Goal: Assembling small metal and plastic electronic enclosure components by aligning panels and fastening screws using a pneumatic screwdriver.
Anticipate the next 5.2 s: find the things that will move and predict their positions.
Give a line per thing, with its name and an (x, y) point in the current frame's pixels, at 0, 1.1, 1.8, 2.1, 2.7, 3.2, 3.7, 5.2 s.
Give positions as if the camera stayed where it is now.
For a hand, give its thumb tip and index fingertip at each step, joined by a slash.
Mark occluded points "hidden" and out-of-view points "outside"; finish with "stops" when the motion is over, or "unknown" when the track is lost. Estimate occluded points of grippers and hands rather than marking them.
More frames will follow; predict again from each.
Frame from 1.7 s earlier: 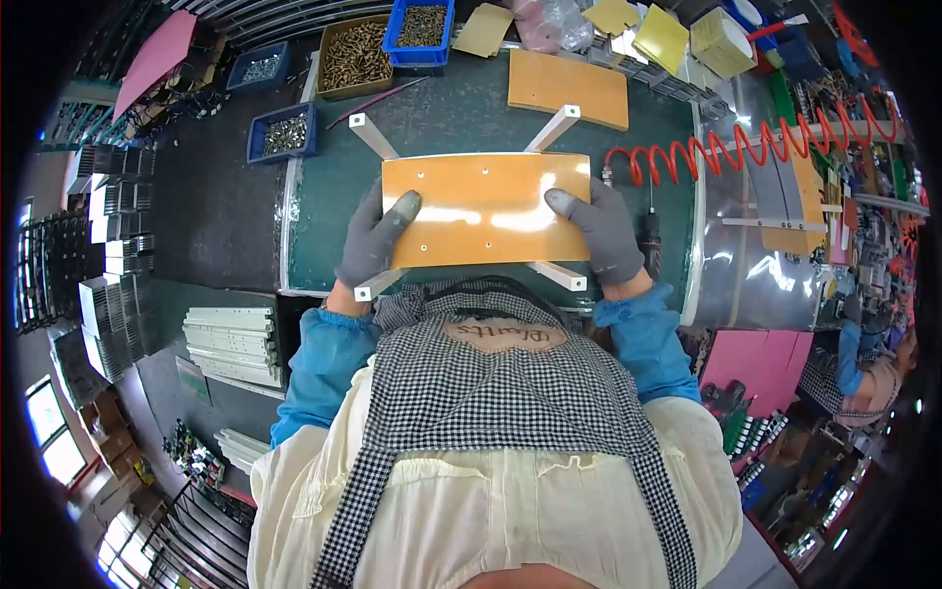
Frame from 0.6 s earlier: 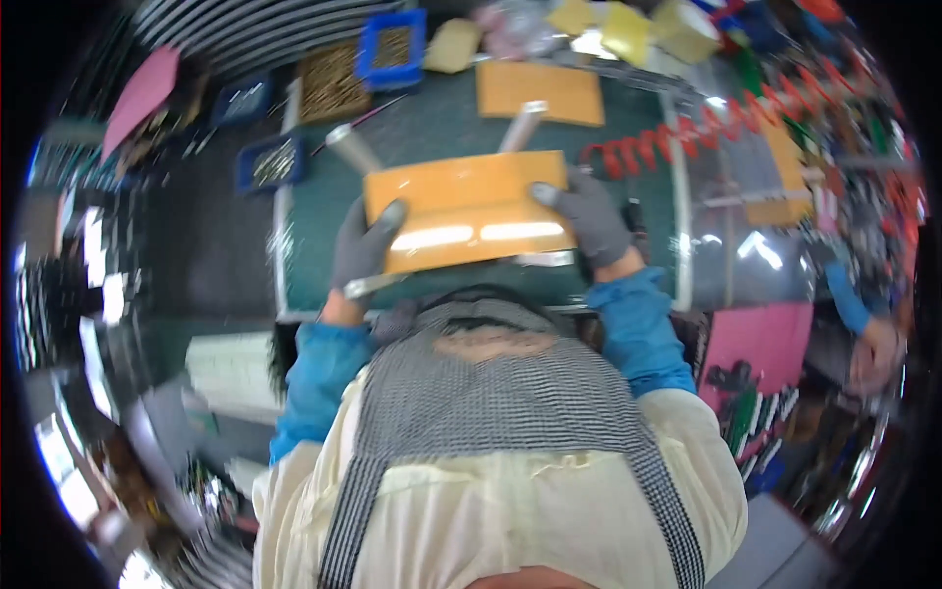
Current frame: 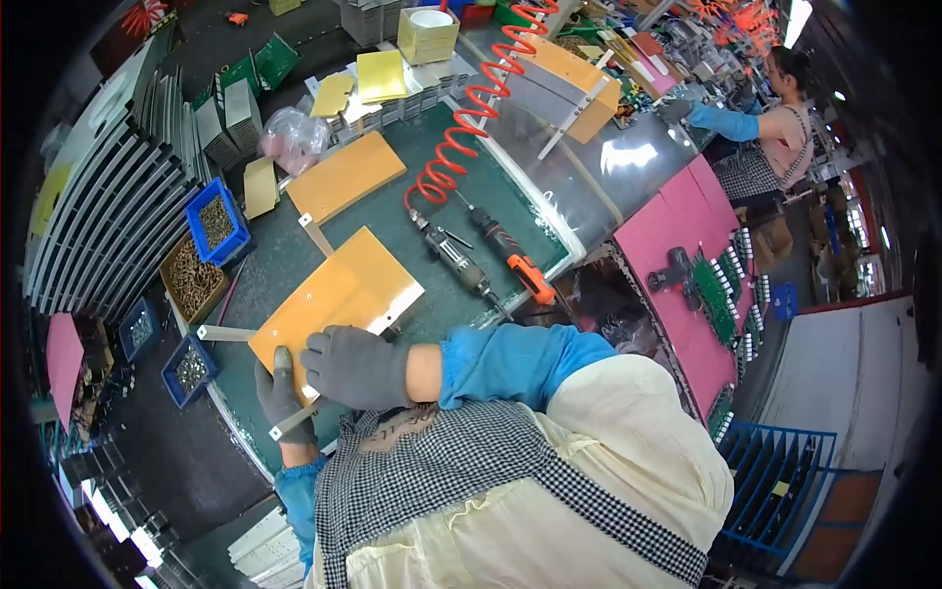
orange panel with screw holes: (339, 305) (343, 308) (341, 309) (344, 306) (326, 330) stops
pneumatic screwdriver with red coiled hose: (459, 262) (459, 262) (452, 254) (447, 244) (288, 248) (245, 269) (269, 247) (214, 281)
left hand: (278, 352)/(281, 340) (283, 330)/(294, 308) (293, 329)/(297, 316) (291, 328)/(297, 316) (278, 315)/(295, 319) (267, 316)/(294, 326) (273, 324)/(298, 313) (247, 316)/(283, 320)
right hand: (332, 387)/(329, 374) (333, 384)/(329, 374) (453, 261)/(440, 230) (456, 272)/(462, 236) (335, 214)/(301, 131) (271, 248)/(244, 191) (268, 257)/(254, 217) (229, 241)/(206, 199)

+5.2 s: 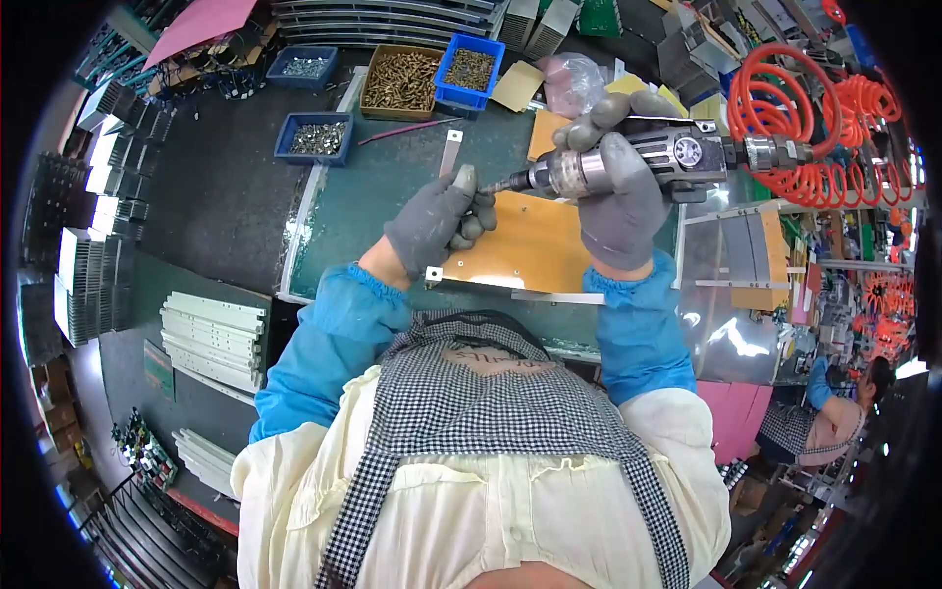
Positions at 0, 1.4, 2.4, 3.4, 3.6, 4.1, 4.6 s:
pneumatic screwdriver with red coiled hose: (640, 162) (544, 199) (663, 185) (576, 126) (562, 121) (519, 109) (652, 168)
left hand: (469, 166)/(485, 201) (469, 179)/(480, 194) (463, 176)/(475, 189) (433, 163)/(452, 186) (435, 168)/(450, 187) (439, 172)/(453, 186) (466, 203)/(480, 193)
right hand: (621, 137)/(644, 96) (486, 250)/(474, 181) (622, 173)/(661, 105) (518, 132)/(538, 91) (508, 134)/(523, 88) (471, 140)/(479, 91) (631, 146)/(656, 93)

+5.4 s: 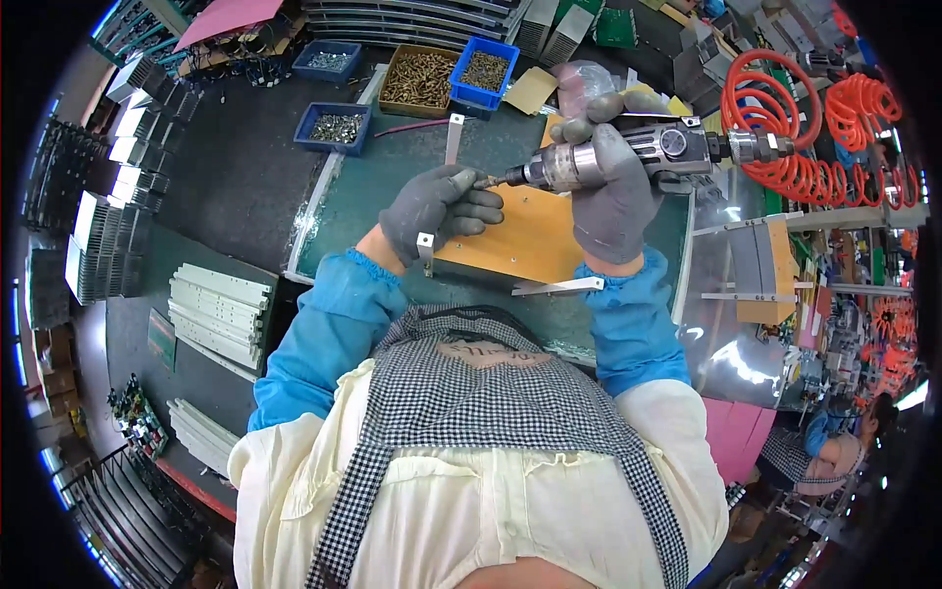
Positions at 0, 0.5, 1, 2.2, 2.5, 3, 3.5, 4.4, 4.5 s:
orange panel with screw holes: (523, 230) (523, 230) (523, 230) (523, 230) (523, 230) (517, 233) (531, 234) (611, 249) (623, 198)
metal enclosure frame with white legs: (508, 246) (508, 246) (508, 246) (508, 246) (508, 246) (504, 230) (520, 226) (547, 173) (535, 196)
pneumatic screwdriver with red coiled hose: (630, 156) (630, 154) (628, 238) (693, 218) (625, 256) (651, 245) stops
left hand: (466, 173)/(485, 180) (473, 174)/(491, 186) (493, 189)/(503, 191) (482, 188)/(499, 182) (402, 162)/(427, 155) (442, 207)/(453, 220) (460, 231)/(476, 223) (487, 136)/(502, 126) (480, 166)/(487, 154)
right hand: (606, 136)/(629, 90) (615, 135)/(632, 95) (565, 239)/(577, 181) (671, 193)/(684, 186) (602, 261)/(622, 256) (571, 245)/(552, 243) (578, 207)/(561, 192) (579, 222)/(595, 192) (569, 246)/(580, 225)

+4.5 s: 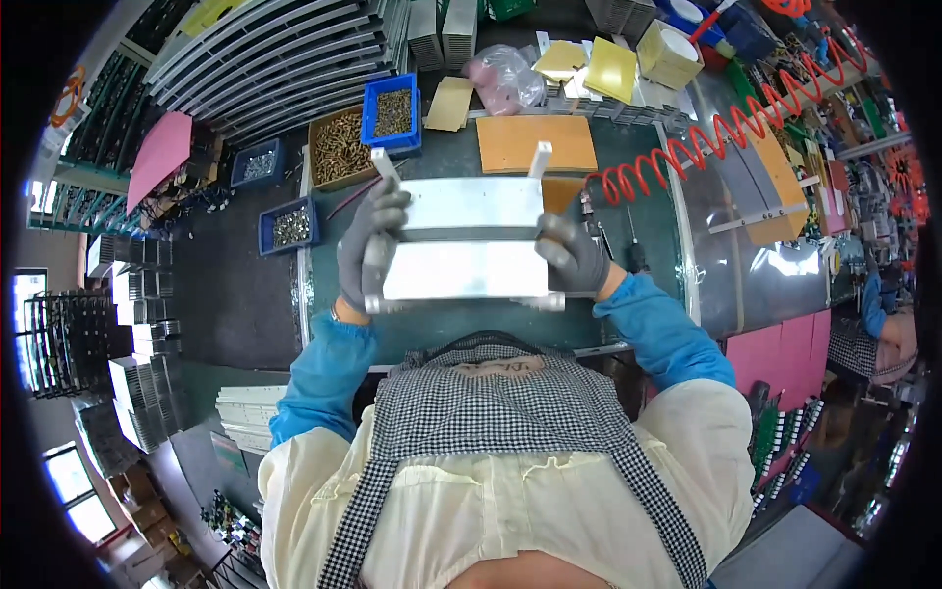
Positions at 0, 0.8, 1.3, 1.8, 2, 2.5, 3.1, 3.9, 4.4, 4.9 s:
orange panel with screw holes: (561, 196) (554, 247) (554, 247) (554, 247) (554, 247) (554, 247) (554, 247) (554, 247) hidden hidden
orange panel with screw holes: (536, 143) (536, 143) (540, 140) (558, 118) (541, 141) (538, 143) (540, 143) (528, 137) (485, 244) (490, 244)
left hand: (395, 242)/(403, 220) (360, 244)/(359, 194) (366, 246)/(375, 209) (364, 248)/(373, 222) (370, 251)/(376, 228) (371, 253)/(377, 235) (371, 262)/(375, 244) (355, 211)/(337, 170) (389, 239)/(374, 218) (416, 221)/(405, 185)
right hand: (537, 255)/(533, 237) (550, 161)/(551, 111) (549, 170)/(532, 121) (560, 132)/(555, 125) (547, 163)/(545, 158) (576, 149)/(609, 127) (592, 148)/(614, 132) (668, 159)/(667, 147) (588, 257)/(587, 213) (578, 230)/(561, 214)

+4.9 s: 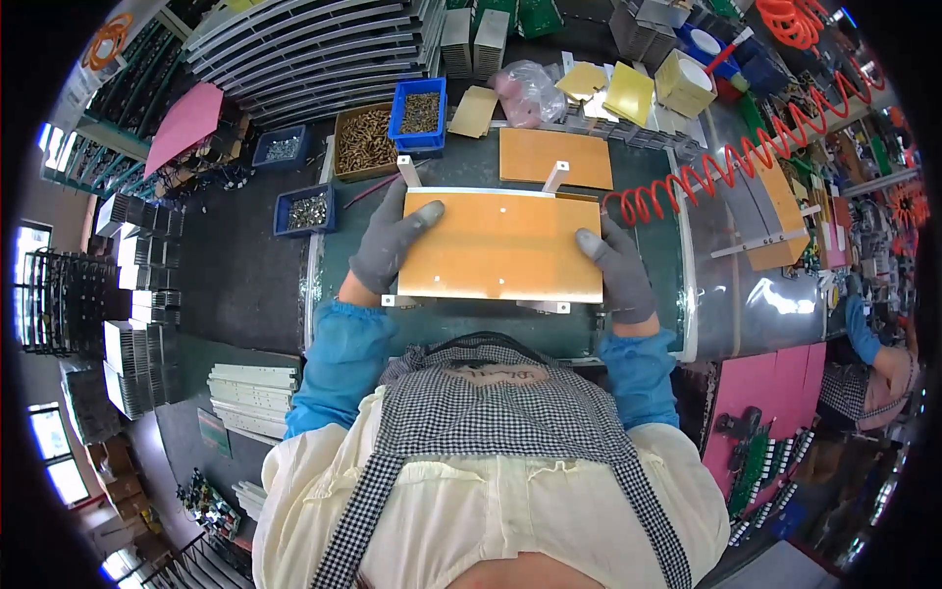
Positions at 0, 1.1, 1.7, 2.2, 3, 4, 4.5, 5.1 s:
pneumatic screwdriver with red coiled hose: (600, 268) (600, 268) (600, 268) (600, 268) (600, 268) (767, 363) (744, 364) (699, 358)
orange panel with screw holes: (500, 246) (484, 251) (484, 240) (477, 230) (503, 253) stops
left hand: (437, 210)/(428, 179) (428, 235)/(416, 173) (378, 207)/(373, 178) (328, 214)/(318, 209) (305, 205)/(301, 201) (311, 230)/(317, 210) (277, 259)/(293, 229) (447, 305)/(467, 317)
right hand: (587, 232)/(572, 218) (487, 304)/(435, 214) (488, 298)/(437, 214) (486, 308)/(437, 211) (635, 267)/(654, 252) (731, 345)/(771, 283) (706, 365)/(749, 286) (599, 359)/(624, 306)

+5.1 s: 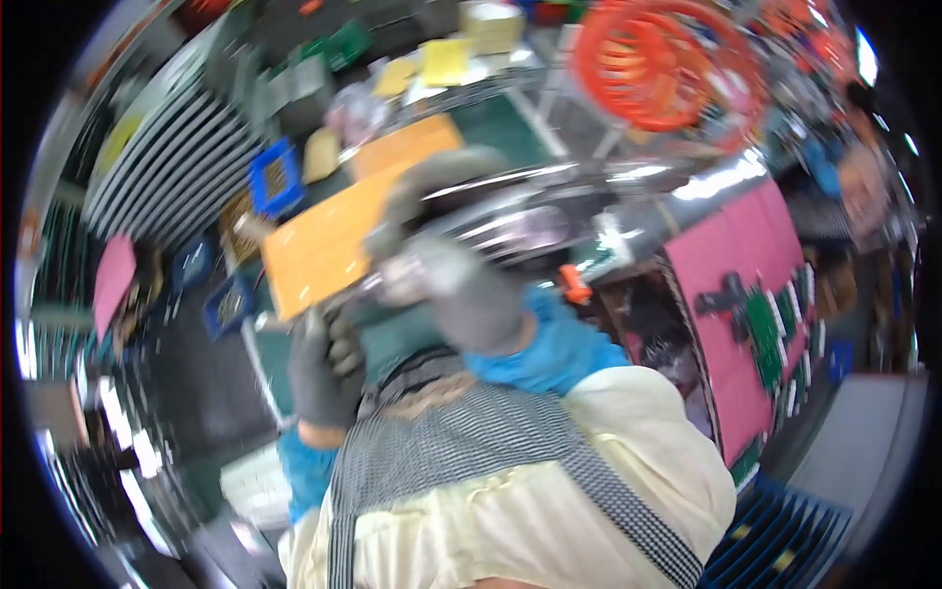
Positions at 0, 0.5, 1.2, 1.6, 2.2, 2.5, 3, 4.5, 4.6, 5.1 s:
pneumatic screwdriver with red coiled hose: (508, 224) (496, 205) (437, 111) (464, 113) (453, 123) (449, 125) (452, 129) (315, 102) (317, 98) (307, 98)
orange panel with screw holes: (336, 240) (336, 240) (352, 234) stops
left hand: (312, 307)/(333, 310) (324, 299)/(355, 291) (298, 252)/(286, 226) stops
right hand: (402, 278)/(391, 219) (457, 191)/(447, 121) (415, 81)/(419, 51) (479, 79)/(473, 70) (456, 93)/(454, 87) (452, 94)/(452, 87) (452, 96)/(447, 96) (251, 164)/(244, 129) (253, 158)/(248, 128) (242, 154)/(239, 125)

